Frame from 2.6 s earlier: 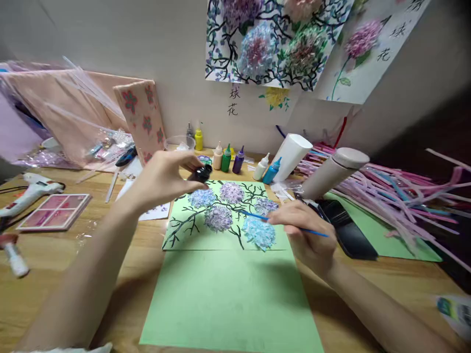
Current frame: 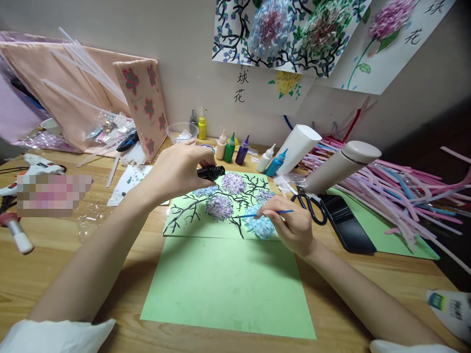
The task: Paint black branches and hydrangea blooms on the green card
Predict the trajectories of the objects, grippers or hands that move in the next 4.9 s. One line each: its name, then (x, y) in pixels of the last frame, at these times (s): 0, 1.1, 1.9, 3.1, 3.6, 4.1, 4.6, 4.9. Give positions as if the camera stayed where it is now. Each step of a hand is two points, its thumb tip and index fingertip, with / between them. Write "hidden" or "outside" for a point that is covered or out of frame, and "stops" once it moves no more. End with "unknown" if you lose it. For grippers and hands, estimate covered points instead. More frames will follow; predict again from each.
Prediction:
small black paint bottle: (210, 173) (216, 182) (216, 188) (206, 176) (206, 176) (207, 179) (216, 190) (217, 193)
thin blue paintbrush: (263, 215) (296, 210) (290, 214) (263, 216) (262, 215) (262, 217) (302, 214) (281, 216)
left hand: (213, 178)/(213, 169) (213, 185)/(217, 180) (213, 189)/(219, 186) (202, 180)/(209, 175) (204, 180)/(210, 175) (204, 182)/(210, 177) (214, 195)/(220, 189) (211, 194)/(220, 194)
right hand: (266, 212)/(258, 218) (322, 223)/(293, 213) (311, 228)/(286, 217) (265, 213)/(261, 222) (264, 210)/(263, 221) (263, 213)/(262, 222) (324, 226)/(295, 215) (291, 224)/(273, 217)

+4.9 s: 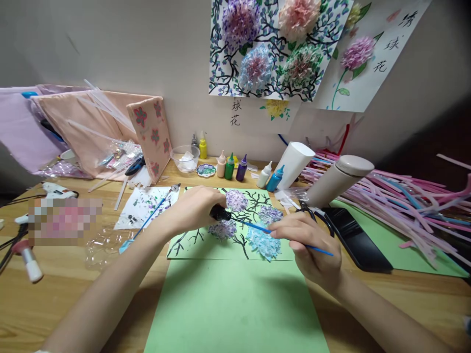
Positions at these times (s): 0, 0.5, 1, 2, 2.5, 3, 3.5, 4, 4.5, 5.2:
small black paint bottle: (219, 213) (219, 213) (219, 213) (208, 201) (206, 200) (208, 201) (218, 211) (218, 213) (215, 209) (209, 203)
thin blue paintbrush: (280, 235) (276, 235) (281, 228) (263, 240) (263, 242) (263, 247) (290, 231) (276, 234) (286, 232) (265, 241)
left hand: (213, 214)/(222, 213) (213, 214)/(221, 214) (213, 216)/(222, 213) (208, 206)/(212, 199) (208, 206)/(210, 198) (206, 207)/(212, 200) (213, 216)/(219, 212) (215, 220)/(222, 213) (214, 218)/(218, 211) (211, 213)/(215, 203)
right hand: (289, 243)/(272, 237) (291, 243)/(270, 240) (301, 231)/(277, 232) (263, 235)/(261, 247) (263, 234)/(266, 249) (262, 246)/(259, 254) (319, 242)/(289, 234) (288, 245)/(268, 237) (303, 242)/(281, 236) (267, 233)/(264, 246)

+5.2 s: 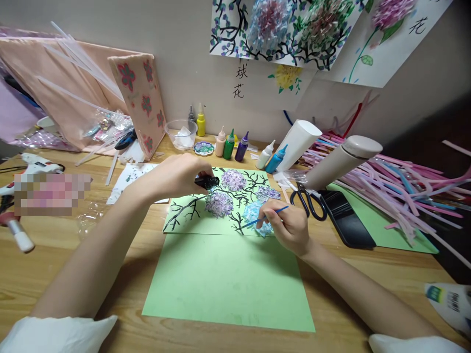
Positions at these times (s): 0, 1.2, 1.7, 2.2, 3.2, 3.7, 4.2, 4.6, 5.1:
small black paint bottle: (206, 180) (195, 141) (215, 161) (216, 164) (217, 164) (217, 171) (188, 197) (183, 211) (207, 224)
thin blue paintbrush: (263, 218) (403, 95) (349, 126) (315, 147) (318, 146) (319, 144) (332, 170) (323, 191) (337, 223)
left hand: (207, 190)/(212, 181) (201, 129)/(196, 131) (229, 174)/(223, 157) (227, 176)/(224, 160) (229, 176)/(224, 158) (228, 179)/(223, 166) (200, 202)/(192, 188) (194, 216)/(185, 201) (213, 233)/(211, 215)
right hand: (265, 210)/(260, 223) (456, 94)/(417, 92) (388, 111)/(347, 128) (329, 145)/(305, 151) (327, 145)/(308, 148) (348, 131)/(324, 140) (366, 162)/(344, 166) (348, 186)/(337, 188) (354, 227)/(334, 226)

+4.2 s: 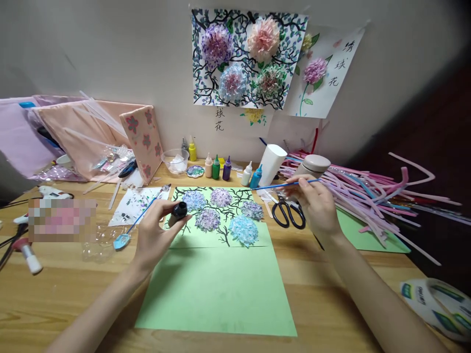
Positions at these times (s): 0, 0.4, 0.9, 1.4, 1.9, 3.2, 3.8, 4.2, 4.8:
small black paint bottle: (178, 213) (174, 226) (195, 237) (198, 239) stops
thin blue paintbrush: (283, 185) (288, 202) (303, 229) (293, 230) (293, 230) (302, 240) (298, 237) (293, 240) (299, 241)
left hand: (188, 217)/(181, 206) (183, 229)/(176, 217) (200, 245)/(198, 228) (203, 247)/(201, 230) stops
right hand: (302, 178)/(290, 182) (304, 197)/(298, 199) (315, 231)/(302, 232) (300, 232)/(289, 232) (301, 231)/(291, 233) (309, 235)/(301, 244) (307, 233)/(294, 238) (301, 238)/(289, 242) (305, 238)/(295, 244)

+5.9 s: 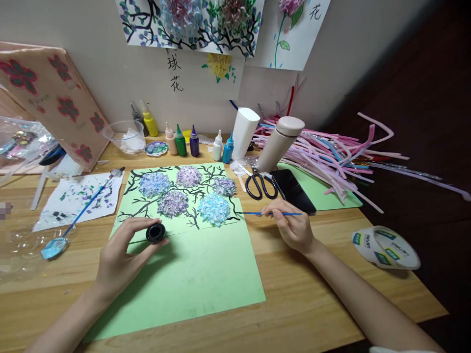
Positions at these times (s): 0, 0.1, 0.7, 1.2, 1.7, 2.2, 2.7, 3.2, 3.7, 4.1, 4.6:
small black paint bottle: (155, 233) (156, 234) (157, 234) (156, 234) (156, 234) (156, 235) (157, 235) (189, 239) (215, 234) stops
thin blue paintbrush: (269, 214) (269, 214) (272, 217) (274, 217) (265, 211) (266, 215) (268, 217) (290, 200) (304, 240) (280, 242) (267, 237)
left hand: (163, 239)/(158, 222) (164, 239)/(159, 222) (163, 240)/(159, 224) (164, 239)/(159, 222) (164, 241)/(159, 224) (164, 241)/(158, 224) (165, 240)/(160, 224) (196, 243)/(193, 231) (223, 234)/(216, 227) (223, 233)/(218, 226) (227, 235)/(218, 229)
right hand: (274, 211)/(263, 216) (274, 212)/(263, 217) (275, 213)/(265, 220) (280, 213)/(269, 220) (270, 211)/(260, 212) (271, 214)/(260, 218) (274, 213)/(265, 222) (310, 200)/(286, 199) (342, 241)/(303, 242) (291, 242)/(266, 242) (273, 238)/(253, 240)

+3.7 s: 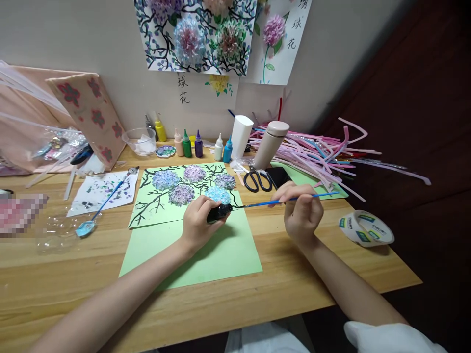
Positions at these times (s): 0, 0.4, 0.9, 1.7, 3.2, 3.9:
thin blue paintbrush: (283, 201) (266, 205) (258, 205) (271, 198) (258, 197) (258, 196)
right hand: (306, 196)/(283, 203) (274, 202)/(257, 207) (262, 204)/(248, 210) (283, 192)/(267, 198) (259, 194)/(253, 200) (261, 192)/(256, 201)

